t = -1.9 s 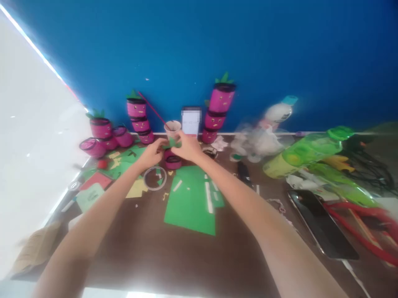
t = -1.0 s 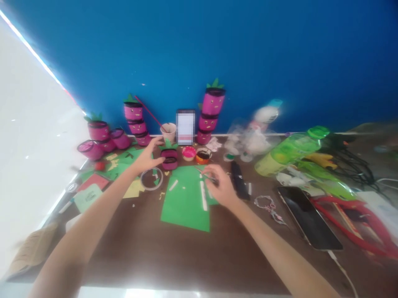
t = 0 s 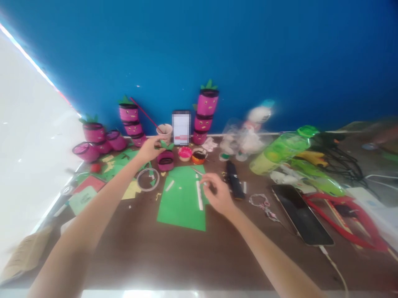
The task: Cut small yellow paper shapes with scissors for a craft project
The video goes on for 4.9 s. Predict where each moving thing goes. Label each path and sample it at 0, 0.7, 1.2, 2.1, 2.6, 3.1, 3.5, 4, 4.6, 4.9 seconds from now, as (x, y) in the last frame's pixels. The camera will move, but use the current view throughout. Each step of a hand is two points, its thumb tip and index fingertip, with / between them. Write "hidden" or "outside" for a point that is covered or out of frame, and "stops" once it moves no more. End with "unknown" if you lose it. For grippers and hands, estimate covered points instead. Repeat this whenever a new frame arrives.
small magenta cup with black rim and green paper leaves: (165, 161) (165, 161) (159, 153) stops
yellow paper piece: (130, 191) (130, 191) (130, 191) (129, 191) (126, 184) (180, 184) (186, 191) (191, 199) stops
black-handled scissors: (204, 178) (204, 178) (209, 177) (207, 180) (207, 180) (206, 182) (206, 180) (213, 180) stops
left hand: (165, 149)/(167, 139) (162, 153)/(167, 144) (155, 143)/(154, 131) (131, 191)/(128, 182) (118, 196)/(122, 180) (178, 188)/(174, 183) (178, 186)/(179, 183) (180, 206)/(188, 207) (178, 224)/(190, 212) (185, 225)/(190, 211)
right hand: (205, 185)/(202, 179) (205, 186)/(203, 179) (213, 180)/(212, 174) (211, 183)/(207, 179) (206, 186)/(203, 181) (205, 186)/(201, 180) (195, 189)/(195, 188) (223, 173)/(220, 173) (233, 194)/(226, 179) (221, 195)/(209, 188)

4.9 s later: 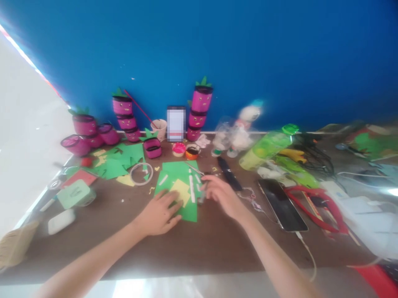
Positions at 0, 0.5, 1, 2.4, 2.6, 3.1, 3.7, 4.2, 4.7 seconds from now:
white marker pen: (192, 189) (196, 206) (194, 200) (201, 175) stops
left hand: (177, 217)/(182, 203) (178, 212)/(176, 199) (183, 223)/(190, 216) (198, 217)/(194, 198) stops
right hand: (212, 187)/(201, 182) (201, 198)/(194, 195) (193, 194)/(186, 191) (184, 176)/(192, 182) stops

